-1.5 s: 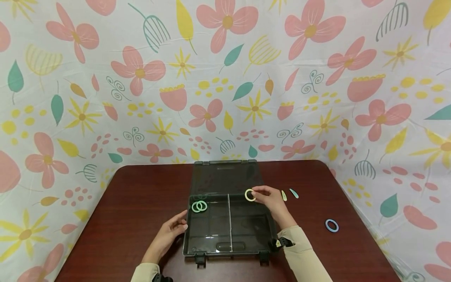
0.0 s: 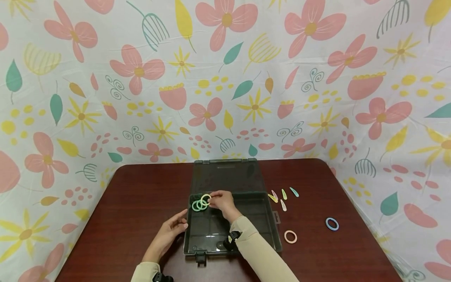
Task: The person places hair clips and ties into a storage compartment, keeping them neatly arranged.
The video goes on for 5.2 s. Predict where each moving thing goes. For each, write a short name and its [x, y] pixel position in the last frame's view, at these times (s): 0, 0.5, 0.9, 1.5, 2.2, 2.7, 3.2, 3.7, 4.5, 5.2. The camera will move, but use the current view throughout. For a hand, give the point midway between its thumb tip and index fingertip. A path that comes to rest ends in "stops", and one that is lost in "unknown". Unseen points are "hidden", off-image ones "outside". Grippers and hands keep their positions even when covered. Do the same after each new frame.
right hand: [216, 199] [215, 202] [215, 203] [216, 203] [216, 198] [220, 191] [239, 187] [263, 189] [295, 206] [304, 225]

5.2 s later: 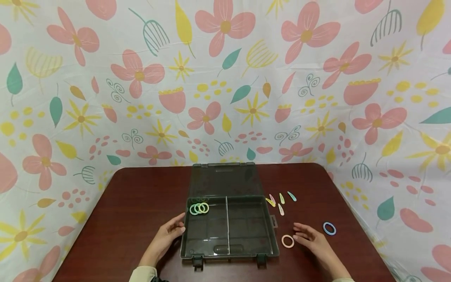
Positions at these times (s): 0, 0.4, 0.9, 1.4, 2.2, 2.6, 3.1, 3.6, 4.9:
peach hair tie: [288, 241] [288, 241] [287, 239] [286, 238] [291, 235] [294, 228] [279, 215] [259, 205] [223, 195]
right hand: [301, 229] [299, 236] [298, 236] [297, 236] [300, 230] [303, 222] [291, 211] [271, 202] [233, 195]

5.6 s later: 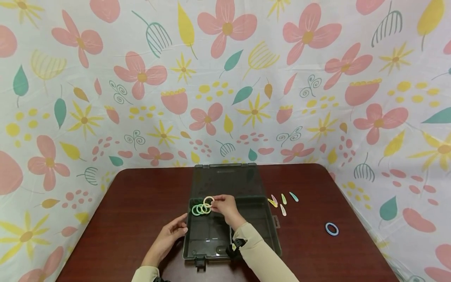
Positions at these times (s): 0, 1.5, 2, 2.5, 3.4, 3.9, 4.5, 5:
right hand: [219, 201] [219, 206] [220, 207] [218, 207] [220, 203] [226, 195] [251, 192] [279, 194]

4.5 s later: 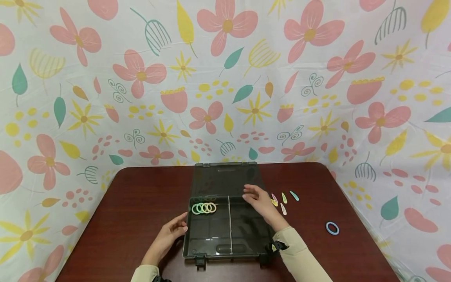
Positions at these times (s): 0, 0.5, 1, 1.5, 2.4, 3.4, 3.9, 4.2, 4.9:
blue hair tie: [332, 228] [332, 228] [332, 228] [332, 228] [332, 228] [327, 230] [329, 229] [330, 227] [322, 222]
right hand: [251, 191] [279, 193] [303, 201] [325, 212] unknown

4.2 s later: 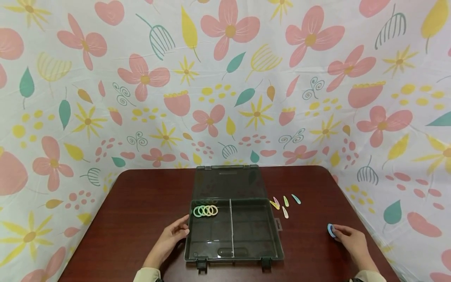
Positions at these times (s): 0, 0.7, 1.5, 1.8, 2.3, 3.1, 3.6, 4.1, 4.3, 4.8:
blue hair tie: [332, 230] [324, 226] [305, 214] [297, 210] [281, 201] [252, 196] [236, 197] [225, 200] [221, 201] [215, 204]
right hand: [341, 230] [328, 221] [313, 209] [307, 205] [291, 198] [260, 191] [245, 193] [235, 197] [231, 197] [225, 201]

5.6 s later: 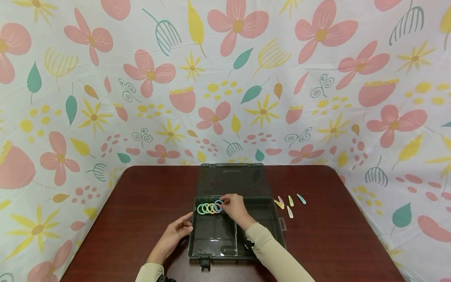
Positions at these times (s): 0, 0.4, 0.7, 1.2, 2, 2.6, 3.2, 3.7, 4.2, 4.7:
right hand: [227, 203] [227, 203] [227, 203] [229, 200] [249, 190] [278, 191] [299, 200] [299, 208] stops

